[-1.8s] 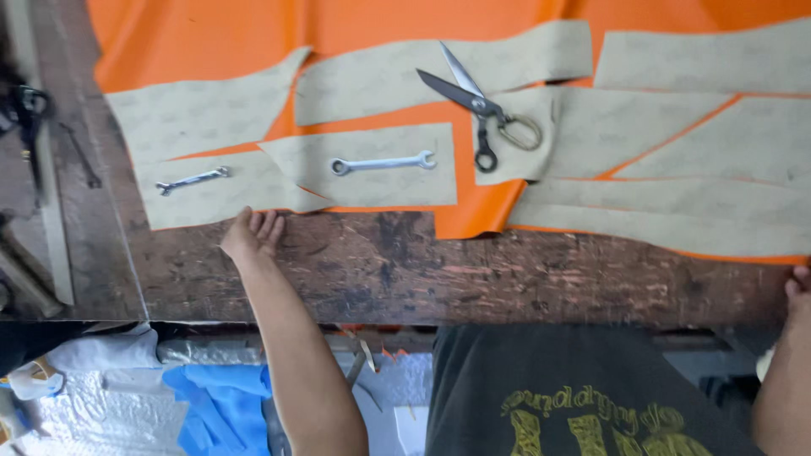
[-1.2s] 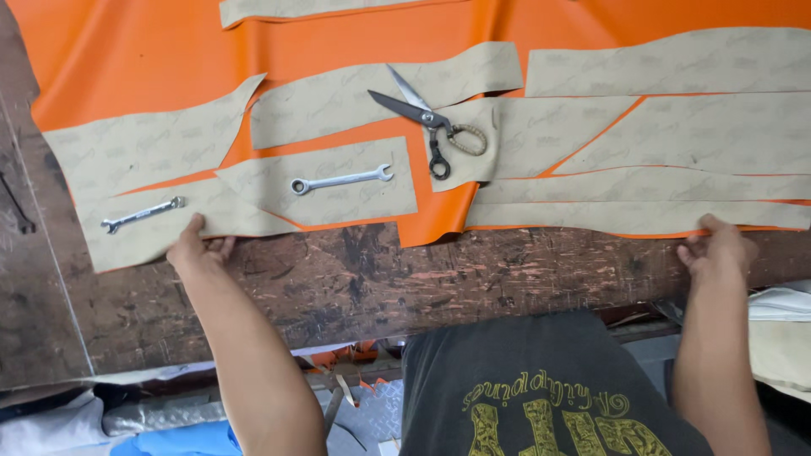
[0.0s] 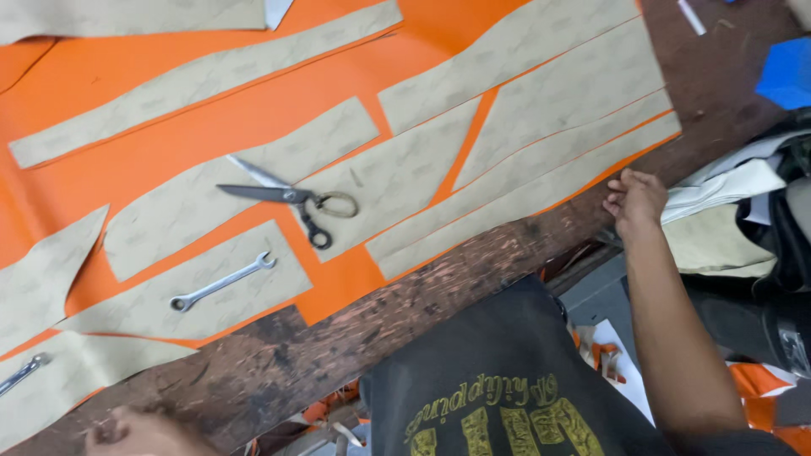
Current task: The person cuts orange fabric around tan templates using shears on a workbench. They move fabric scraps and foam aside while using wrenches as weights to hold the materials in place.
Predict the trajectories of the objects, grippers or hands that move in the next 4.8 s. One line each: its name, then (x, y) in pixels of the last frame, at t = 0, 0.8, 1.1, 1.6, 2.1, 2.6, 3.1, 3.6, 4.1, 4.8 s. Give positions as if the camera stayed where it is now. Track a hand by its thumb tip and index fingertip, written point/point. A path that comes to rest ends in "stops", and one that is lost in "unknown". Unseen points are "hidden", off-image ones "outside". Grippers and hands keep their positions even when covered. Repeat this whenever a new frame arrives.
large ratchet wrench: (223, 282) (223, 282) (223, 282) (223, 282) (223, 282) (297, 283) (361, 268) (504, 226) (453, 257) (446, 254)
narrow tan template strip: (532, 200) (537, 203) (563, 191) (580, 184) (640, 202) (666, 343) stops
left hand: (125, 386)/(95, 407) (405, 265)/(372, 268) (415, 252)/(379, 255) (487, 219)/(433, 222) (421, 239)/(400, 235) (327, 274)/(302, 294) (392, 271)/(383, 270) (536, 237)/(524, 233) (451, 310)/(422, 287) (447, 309)/(407, 291)
right hand: (629, 173)/(632, 172) (659, 146)/(668, 138) (672, 144)/(682, 130) (612, 180)/(601, 162) (580, 170)/(570, 160) (518, 155)/(510, 149) (538, 164)/(525, 156) (514, 227)/(508, 223) (473, 250)/(461, 248) (496, 246)/(484, 239)

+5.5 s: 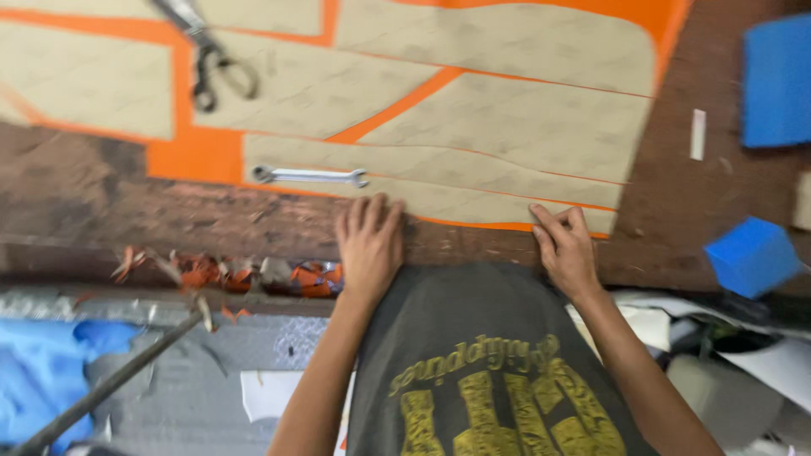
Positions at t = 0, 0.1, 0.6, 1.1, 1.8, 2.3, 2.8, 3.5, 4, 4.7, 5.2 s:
large ratchet wrench: (310, 176) (310, 176) (310, 176) (307, 172) (451, 148) (661, 208) stops
orange fabric sheet: (329, 19) (329, 19) (329, 19) (329, 19) (329, 19) (329, 19) (329, 19) (329, 19) (329, 19) (329, 19) outside
narrow tan template strip: (437, 203) (443, 197) (453, 202) (457, 199) (440, 191) (440, 191) (445, 191) (457, 200) stops
left hand: (397, 229)/(399, 199) (404, 226)/(407, 198) (352, 202)/(344, 182) (249, 176)/(244, 166) (364, 197)/(312, 168) (379, 193)/(319, 162) (377, 187)/(308, 162) (365, 174)/(335, 142) (438, 169)/(427, 128) (445, 137)/(451, 101) (414, 28)/outside
right hand: (536, 229)/(534, 205) (564, 228)/(566, 204) (614, 212)/(623, 197) (389, 185)/(368, 165) (477, 185)/(474, 157) (650, 241)/(662, 233) (525, 215)/(530, 191) (540, 193)/(544, 167) (572, 160)/(591, 127) (661, 116)/(680, 99) outside

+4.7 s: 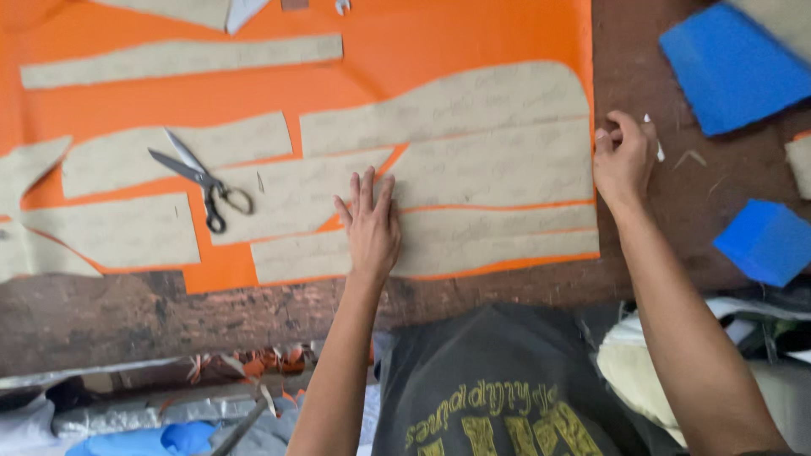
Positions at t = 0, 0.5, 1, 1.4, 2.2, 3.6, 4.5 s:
large ratchet wrench: (629, 224) (629, 224) (629, 224) (629, 224) (629, 224) (640, 210) (457, 235)
narrow tan template strip: (431, 258) (431, 258) (431, 258) (431, 258) (415, 252) (430, 243) (430, 243)
left hand: (393, 207)/(390, 177) (351, 126)/(365, 80) (373, 110)/(361, 72) (378, 170)/(372, 140) (374, 278)/(364, 255) (395, 265)/(397, 242) (388, 272)/(392, 246)
right hand: (597, 137)/(609, 118) (584, 20)/(597, 20) (600, 31)/(606, 30) (581, 172)/(584, 158) (560, 241)/(563, 219) (639, 230)/(656, 224) (497, 238)/(491, 227)

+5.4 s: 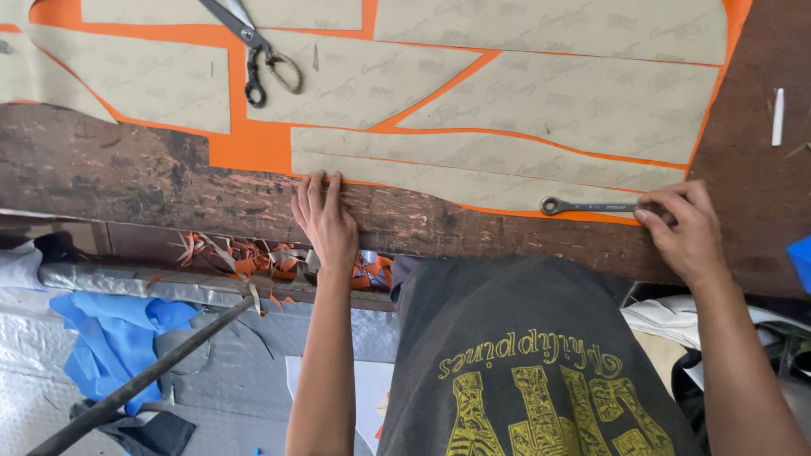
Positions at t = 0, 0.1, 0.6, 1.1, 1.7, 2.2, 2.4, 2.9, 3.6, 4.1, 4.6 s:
black-handled shears: (252, 38) (252, 38) (252, 38) (252, 38) (252, 38) (252, 38) (252, 38) (252, 38) (252, 38) (252, 38) (261, 52)
large ratchet wrench: (599, 208) (602, 208) (552, 208) stops
slim combination wrench: hidden hidden hidden outside outside (433, 17) (320, 164) (277, 177) (305, 168) stops
left hand: (339, 204)/(336, 177) (334, 202)/(330, 177) (329, 211)/(319, 183) (330, 226)/(312, 191) (334, 223)/(318, 192) (327, 218)/(306, 185) (329, 216)/(309, 183) (330, 217)/(310, 187) (325, 208)/(317, 188) (318, 182)/(311, 162) (279, 49)/(215, 21)
right hand: (639, 214)/(645, 203) (646, 214)/(654, 203) (535, 164)/(535, 159) (410, 93)/(408, 84) outside (483, 50)/(482, 43) (387, 170)/(384, 160) (353, 185)/(338, 175) (529, 131)/(524, 119) (589, 161)/(589, 149) (577, 187)/(578, 173)

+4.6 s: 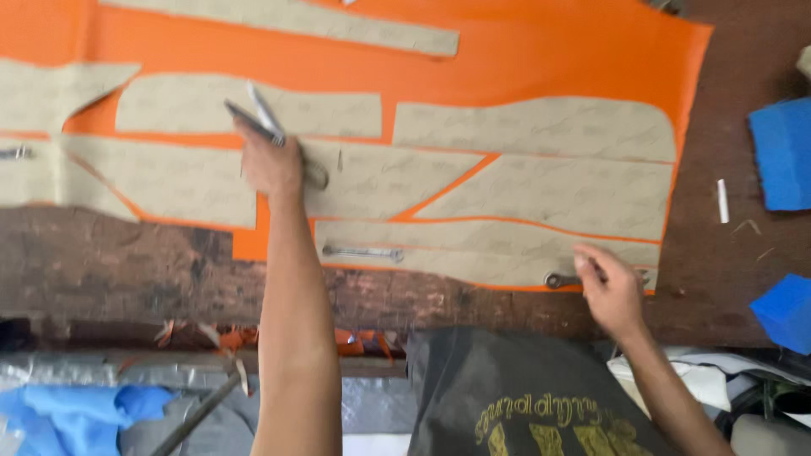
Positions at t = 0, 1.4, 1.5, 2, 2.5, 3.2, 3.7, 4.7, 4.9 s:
black-handled shears: (278, 141) (663, 268) (657, 275) (665, 290) (741, 267) (766, 271) (673, 275) (657, 276) (646, 274)
large ratchet wrench: (580, 280) (536, 276) (527, 275) (534, 272) (562, 269) stops
small blue foam block: (786, 313) (786, 313) (786, 313) (786, 313) (786, 313) outside outside stops
left hand: (294, 137)/(233, 115) (506, 282)/(512, 269) (495, 277)/(500, 270) (494, 283)/(494, 274) (604, 315)/(595, 302) (714, 321)/(719, 310) (601, 301)/(598, 292) (600, 282)/(605, 283) (596, 281)/(602, 281)
right hand: (581, 259)/(579, 246) (704, 311)/(684, 305) (712, 312)/(693, 310) (747, 303)/(716, 307) outside/(789, 280) outside (754, 290)/(720, 295) (729, 285)/(700, 290) (717, 284)/(688, 288)

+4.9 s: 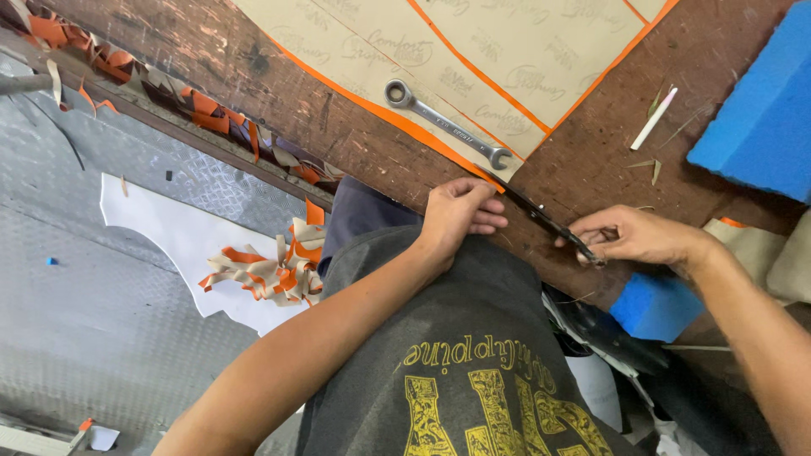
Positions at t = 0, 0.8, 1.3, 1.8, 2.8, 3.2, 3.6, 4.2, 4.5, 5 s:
black-handled shears: (539, 214) (524, 205) (511, 195) (496, 178) (472, 163) (455, 164) (437, 154) (421, 151) (407, 140) (382, 123)
left hand: (489, 188)/(494, 194) (490, 194)/(492, 200) (495, 201)/(496, 207) (496, 209)/(497, 212) (511, 228)/(513, 228) (509, 238)/(512, 238) (503, 243)/(505, 244) (496, 273)/(501, 267) (495, 278)/(499, 272) (490, 266)/(496, 263)
right hand: (587, 258)/(561, 248) (565, 243)/(543, 237) (549, 230)/(529, 226) (538, 213)/(517, 212) (522, 202)/(501, 203) (499, 201)/(486, 204) (481, 195)/(461, 193) (463, 202)/(443, 197) (441, 195)/(427, 188) (412, 178)/(399, 171)

